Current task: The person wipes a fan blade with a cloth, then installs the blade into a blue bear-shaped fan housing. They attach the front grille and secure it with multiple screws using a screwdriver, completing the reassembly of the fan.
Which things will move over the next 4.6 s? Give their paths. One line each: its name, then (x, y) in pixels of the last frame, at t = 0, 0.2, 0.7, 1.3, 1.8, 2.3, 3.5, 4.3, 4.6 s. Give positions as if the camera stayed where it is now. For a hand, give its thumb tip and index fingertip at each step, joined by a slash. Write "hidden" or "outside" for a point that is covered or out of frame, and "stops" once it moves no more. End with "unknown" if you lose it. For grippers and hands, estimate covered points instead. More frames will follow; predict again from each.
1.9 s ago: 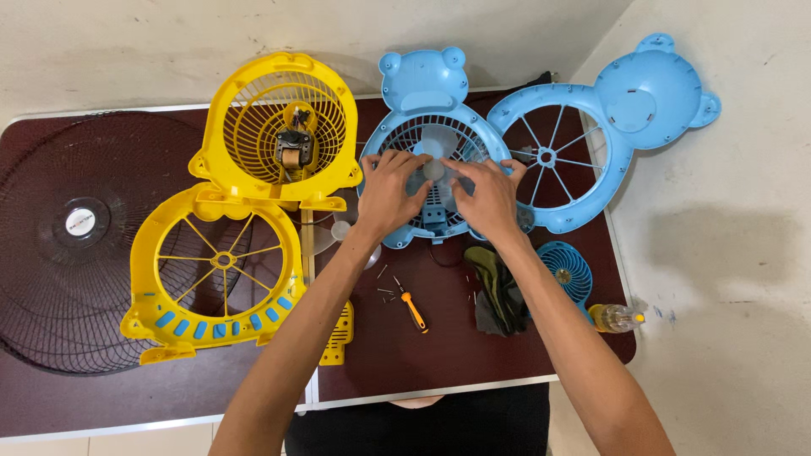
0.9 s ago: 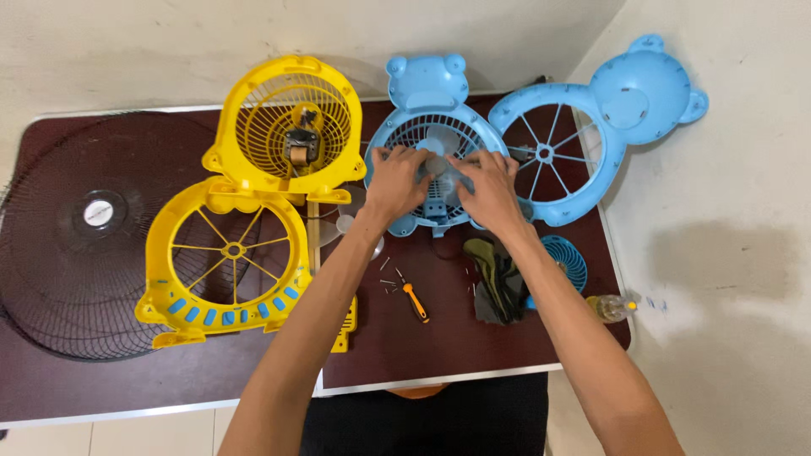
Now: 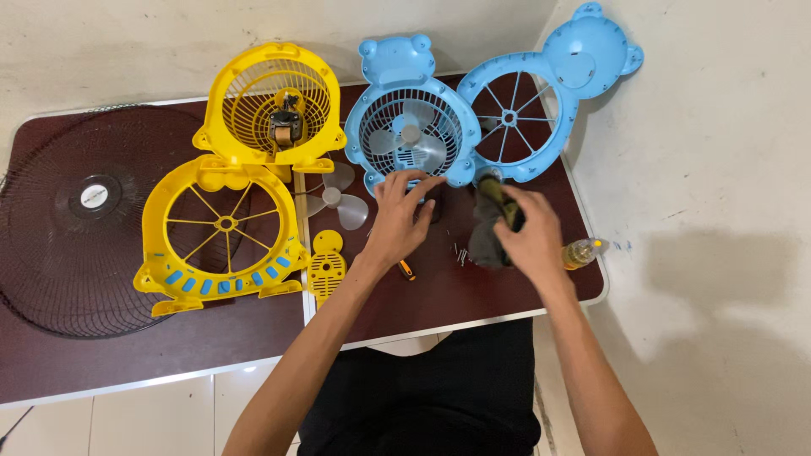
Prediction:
blue bear-face front grille: (528, 101) (528, 101) (528, 101) (528, 101) (524, 99) (551, 95) (454, 112) (413, 108) (409, 115)
dark grey and olive cloth: (493, 223) (533, 208) (572, 191) (552, 201) (550, 209) stops
left hand: (431, 206)/(442, 179) (436, 205)/(446, 183) (507, 207)/(520, 191) (500, 184)/(515, 168) (497, 151)/(509, 133) (496, 151)/(508, 128) (385, 171)/(378, 146) (353, 147)/(338, 118) (355, 145)/(342, 123)
right hand: (499, 219)/(505, 186) (545, 209)/(555, 174) (573, 188)/(603, 153) (546, 182)/(577, 166) (535, 149)/(544, 134) (550, 139)/(561, 124) (503, 157)/(557, 109) (460, 154)/(481, 135) (459, 146)/(481, 133)

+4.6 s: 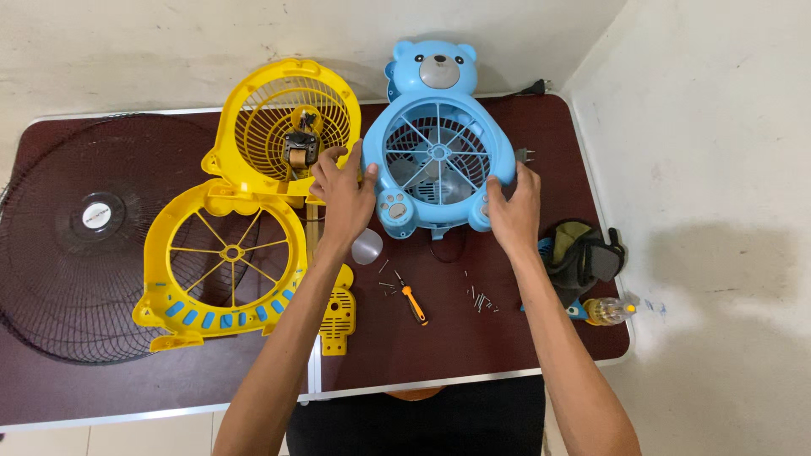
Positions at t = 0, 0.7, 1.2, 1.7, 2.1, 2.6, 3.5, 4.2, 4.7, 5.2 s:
blue bear-face front grille: (437, 137) (441, 138) (442, 141) (441, 139) (451, 148) (466, 158) stops
blue bear fan rear housing: (432, 156) (432, 156) (432, 156) (432, 156) (446, 160) (461, 169) stops
translucent fan blade: (433, 166) (433, 166) (433, 166) (433, 166) (447, 171) (462, 181) stops
left hand: (376, 169)/(361, 143) (380, 175)/(364, 148) (383, 175)/(366, 150) (382, 174)/(365, 148) (392, 184)/(374, 157) (418, 200)/(387, 167) (418, 197)/(387, 170) (418, 198)/(388, 164) stops
right hand: (491, 176)/(516, 160) (493, 177)/(513, 162) (492, 178)/(516, 162) (491, 178)/(512, 161) (502, 185)/(521, 167) (521, 195)/(544, 174) (520, 194)/(547, 171) (520, 199)/(546, 176) stops

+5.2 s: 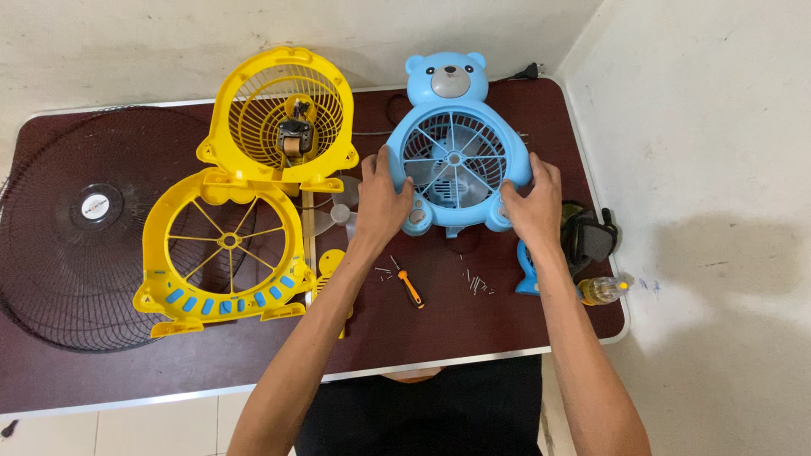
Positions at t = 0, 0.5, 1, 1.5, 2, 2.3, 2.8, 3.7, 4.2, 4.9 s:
left hand: (408, 182)/(383, 148) (409, 183)/(383, 149) (411, 180)/(380, 148) (423, 201)/(376, 169) (414, 192)/(375, 164) (412, 194)/(378, 166) (399, 166)/(378, 131) (412, 119)/(400, 132) (416, 101)/(406, 94) (441, 66)/(434, 80)
right hand: (506, 185)/(534, 156) (505, 186)/(533, 157) (503, 183)/(534, 154) (503, 188)/(538, 172) (506, 192)/(537, 172) (507, 194)/(535, 172) (516, 166)/(520, 157) (506, 125)/(501, 131) (497, 109)/(498, 114) (477, 59)/(485, 75)

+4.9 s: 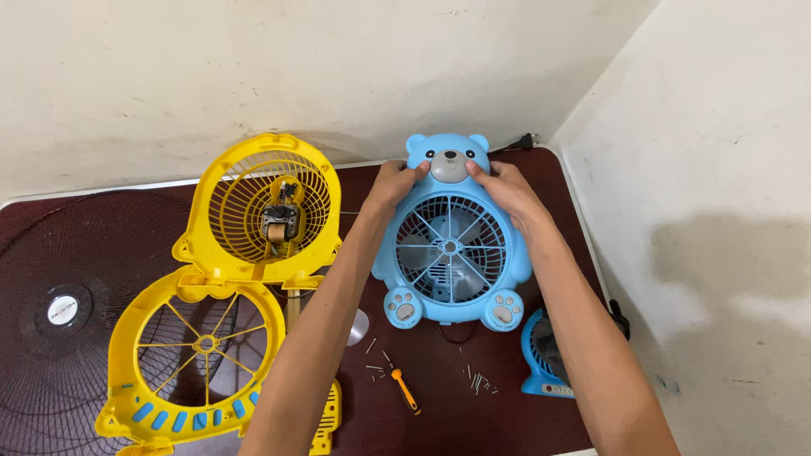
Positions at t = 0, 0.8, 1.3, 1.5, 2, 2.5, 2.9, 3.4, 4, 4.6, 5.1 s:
blue bear-face front grille: (450, 228) (477, 224) (487, 321) (478, 359) (467, 338) (461, 334) stops
blue bear fan rear housing: (450, 236) (470, 239) (489, 261) (481, 295) (470, 297) (463, 294) stops
translucent fan blade: (450, 248) (472, 270) hidden hidden hidden hidden hidden hidden hidden hidden hidden
orange and black screwdriver: (402, 384) (402, 384) (402, 384) (402, 384) (402, 384) (402, 384) (402, 384) (402, 384) (478, 386) (516, 376) (544, 375)
left hand: (429, 163)/(423, 172) (455, 189)/(437, 135) (438, 340)/(448, 301) (416, 367)/(441, 335) (417, 404)/(431, 368) (402, 395)/(419, 364) (397, 398)/(421, 365) (360, 425)/(367, 413) (383, 432)/(385, 420) (404, 433)/(406, 426) (485, 400)/(495, 401)
right hand: (467, 162)/(477, 170) (521, 198)/(553, 144) (523, 337)/(550, 309) (510, 370)/(535, 358) (503, 400)/(504, 370) (499, 405)/(485, 363) (511, 409)/(487, 365) outside/(416, 424) outside/(497, 450) (539, 450)/(549, 434) (581, 450)/(590, 438)

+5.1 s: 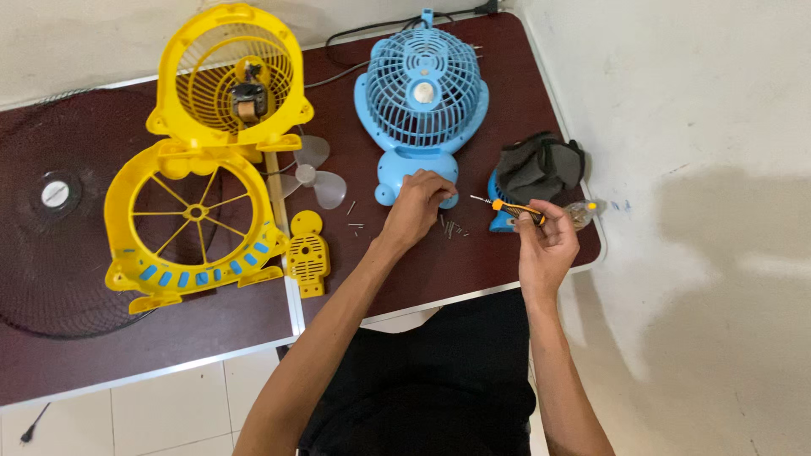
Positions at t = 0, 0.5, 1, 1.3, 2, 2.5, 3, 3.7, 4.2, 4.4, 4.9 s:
orange and black screwdriver: (509, 208) (508, 206) (510, 209) (510, 210) (478, 210) (501, 209) (510, 209) (504, 211) (507, 212) (509, 212) (482, 195)
left hand: (445, 193)/(454, 191) (466, 238)/(471, 225) (467, 256)/(479, 255) (462, 254)/(474, 254) (372, 234)/(373, 230) (365, 208)/(372, 199) (447, 244)/(453, 232) (444, 204)/(447, 200) (443, 201)/(458, 195) (444, 201)/(457, 197) (431, 204)/(433, 169)
right hand: (523, 214)/(530, 204) (516, 215)/(524, 208) (519, 218)/(525, 212) (520, 218)/(525, 212) (490, 216)/(495, 211) (516, 214)/(519, 209) (522, 217)/(527, 211) (515, 218)/(522, 213) (518, 220)/(525, 214) (520, 218)/(527, 213) (487, 199)/(491, 184)

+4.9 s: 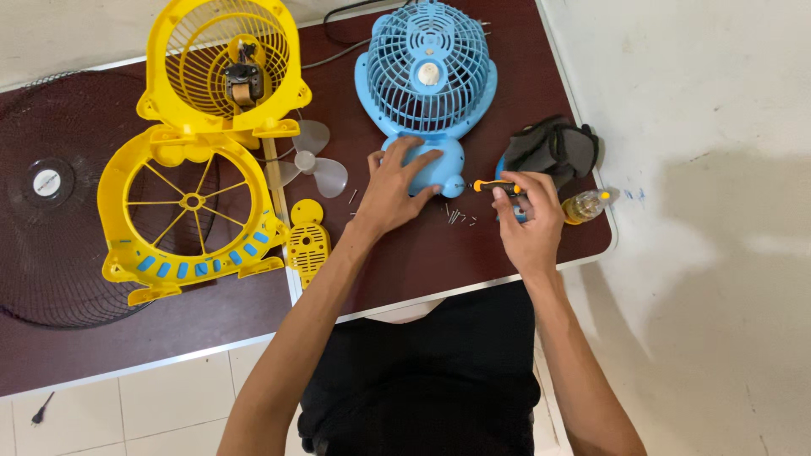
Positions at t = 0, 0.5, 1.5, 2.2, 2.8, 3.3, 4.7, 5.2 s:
orange and black screwdriver: (492, 186) (485, 184) (484, 184) (481, 182) (462, 177) (460, 170) (456, 170) (462, 167)
left hand: (436, 193)/(438, 156) (442, 192)/(438, 153) (453, 189)/(441, 153) (453, 188)/(441, 153) (446, 193)/(442, 152) (435, 207)/(441, 153) stops
right hand: (496, 190)/(502, 174) (488, 186)/(492, 168) (487, 186)/(491, 167) (484, 185)/(489, 164) (460, 176)/(453, 146) (447, 153)/(454, 131) (445, 168)/(461, 153) (449, 164)/(462, 157)

